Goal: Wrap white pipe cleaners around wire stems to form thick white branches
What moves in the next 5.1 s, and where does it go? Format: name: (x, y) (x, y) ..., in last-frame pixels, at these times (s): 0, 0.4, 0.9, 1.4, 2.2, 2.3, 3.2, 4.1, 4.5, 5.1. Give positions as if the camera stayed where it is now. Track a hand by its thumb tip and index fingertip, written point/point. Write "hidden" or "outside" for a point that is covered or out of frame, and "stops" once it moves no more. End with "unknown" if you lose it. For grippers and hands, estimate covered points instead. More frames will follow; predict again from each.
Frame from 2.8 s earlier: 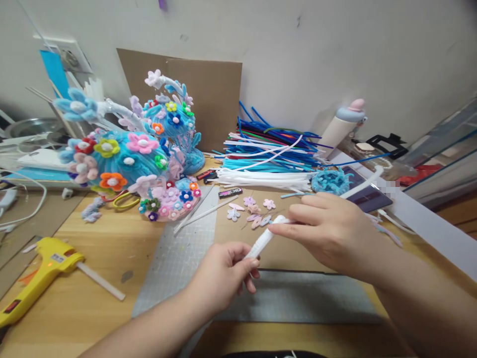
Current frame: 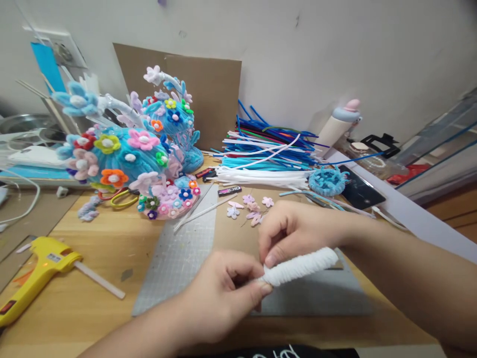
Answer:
thick white pipe-cleaner-wrapped stem: (283, 272) (261, 245) (255, 237) (280, 273) (265, 263) (260, 283) (261, 239) (255, 235) (285, 278) (252, 224)
left hand: (272, 284)/(260, 312) (265, 256)/(254, 269) (259, 248)/(249, 260) (273, 286)/(268, 292) (265, 273)/(261, 286) (270, 285)/(263, 302) (262, 253)/(253, 259) (258, 245)/(250, 254) (280, 292)/(264, 297) (258, 231)/(245, 241)
right hand: (267, 268)/(266, 269) (261, 258)/(266, 267) (267, 246)/(265, 255) (261, 254)/(255, 253) (277, 275)/(276, 284) (273, 275)/(281, 284) (261, 253)/(262, 269) (274, 257)/(273, 266) (272, 272)/(273, 268) (269, 246)/(267, 257)

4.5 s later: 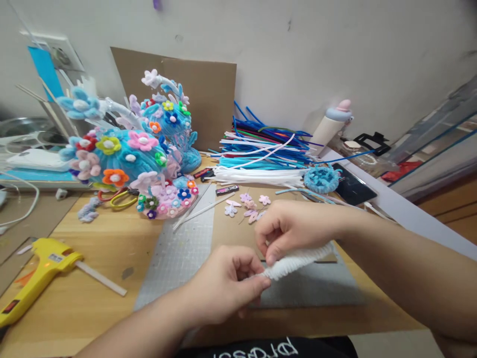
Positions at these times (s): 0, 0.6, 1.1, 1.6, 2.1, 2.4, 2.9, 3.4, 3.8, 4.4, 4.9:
thick white pipe-cleaner-wrapped stem: (279, 270) (248, 220) (172, 297) (170, 324) (272, 243) (268, 233) (272, 237) (273, 236) (186, 298) (264, 249) (250, 259)
left hand: (275, 282)/(260, 288) (254, 227)/(242, 236) (255, 279)/(255, 289) (272, 295)/(266, 301) (274, 253)/(263, 273) (281, 245)/(261, 256) (293, 253)/(266, 262) (268, 243)/(266, 254) (274, 268)/(272, 278) (255, 255)/(246, 267) (247, 262)/(234, 282)
right hand: (267, 264)/(268, 261) (264, 240)/(263, 251) (278, 264)/(277, 273) (279, 279)/(277, 290) (299, 268)/(277, 265) (284, 247)/(262, 247) (284, 240)/(267, 251) (295, 264)/(278, 263) (291, 256)/(291, 265) (309, 210)/(301, 223) (287, 246)/(279, 255)

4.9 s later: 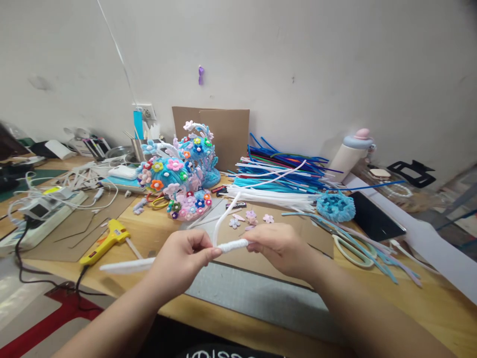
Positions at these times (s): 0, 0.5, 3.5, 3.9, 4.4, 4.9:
thick white pipe-cleaner-wrapped stem: (222, 248) (221, 246) (236, 216) (245, 230) (246, 231) (243, 224)
left hand: (220, 249)/(209, 261) (221, 247)/(210, 259) (237, 218)/(238, 231) (243, 228)/(245, 245) (245, 230)/(247, 241) (246, 227)/(241, 235)
right hand: (249, 244)/(245, 252) (246, 239)/(243, 249) (256, 254)/(246, 260) (247, 235)/(234, 228) (250, 233)/(241, 235) (253, 236)/(245, 235)

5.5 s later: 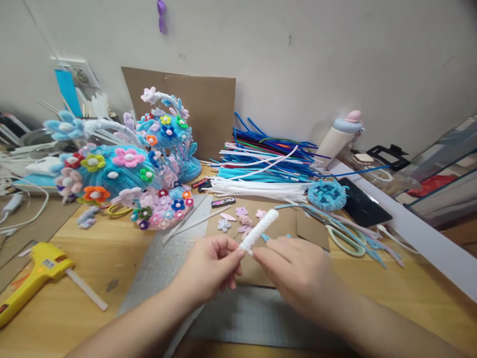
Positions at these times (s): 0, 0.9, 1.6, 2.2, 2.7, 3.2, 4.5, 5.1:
thick white pipe-cleaner-wrapped stem: (247, 245) (267, 271) (250, 244) (285, 310) (243, 244) (256, 298) (290, 324) (245, 245)
left hand: (251, 252)/(244, 262) (269, 287)/(257, 293) (251, 253)/(245, 263) (274, 319)/(269, 328) (246, 257)/(240, 256) (262, 303)/(257, 305) (277, 343)/outside (248, 257)/(238, 258)
right hand: (264, 262)/(256, 263) (262, 276)/(266, 281) (276, 273)/(275, 289) (264, 274)/(268, 276) (267, 264)/(270, 275) (270, 278)/(272, 284) (274, 311)/(268, 304) (256, 268)/(252, 278)

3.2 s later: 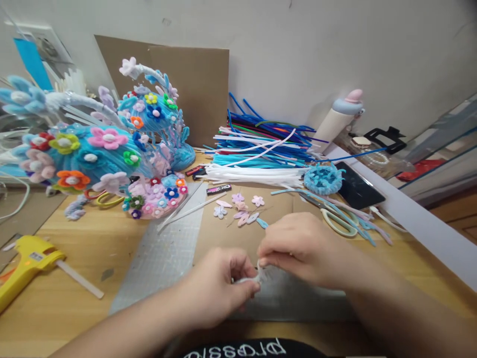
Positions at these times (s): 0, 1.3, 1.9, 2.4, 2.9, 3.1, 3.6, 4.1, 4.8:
thick white pipe-cleaner-wrapped stem: (252, 279) (286, 303) (240, 229) (285, 318) (247, 233) (244, 233) (236, 232) (237, 230) (222, 222)
left hand: (258, 284)/(253, 286) (272, 321)/(263, 336) (243, 241)/(233, 243) (270, 334)/(265, 329) (252, 248)/(238, 248) (249, 246)/(245, 233) (241, 240)/(244, 236) (241, 236)/(244, 249) (230, 226)/(225, 242)
right hand: (265, 260)/(267, 266) (269, 292)/(264, 285) (251, 252)/(247, 261) (268, 306)/(271, 308) (247, 241)/(247, 253) (246, 241)/(243, 251) (232, 247)/(236, 253) (230, 243)/(232, 254) (251, 145)/(249, 142)

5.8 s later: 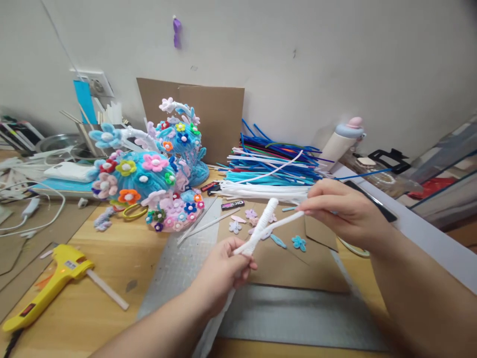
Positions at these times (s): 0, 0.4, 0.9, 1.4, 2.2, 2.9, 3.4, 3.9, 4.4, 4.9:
thick white pipe-cleaner-wrapped stem: (251, 244) (255, 242) (267, 255) (268, 256) (312, 323) (279, 270) (290, 283) (271, 255) (301, 297) (262, 246)
white pipe cleaner: (294, 217) (300, 219) (316, 229) (320, 232) (285, 299) (361, 244) (270, 281) (268, 276) (278, 293) (257, 257)
left hand: (256, 258)/(250, 254) (258, 248)/(250, 253) (269, 264)/(262, 268) (269, 265)/(262, 270) (294, 330)/(281, 322) (270, 284)/(263, 290) (282, 298)/(265, 295) (266, 269)/(260, 273) (285, 311)/(273, 314) (259, 261)/(252, 267)
right hand: (307, 210)/(295, 212) (310, 219)/(304, 220) (285, 263)/(275, 268) (282, 264)/(272, 264) (277, 272)/(286, 283) (292, 293)/(297, 305) (271, 281)/(274, 277) (287, 285)/(286, 294) (275, 289)/(275, 283) (256, 260)/(257, 278)

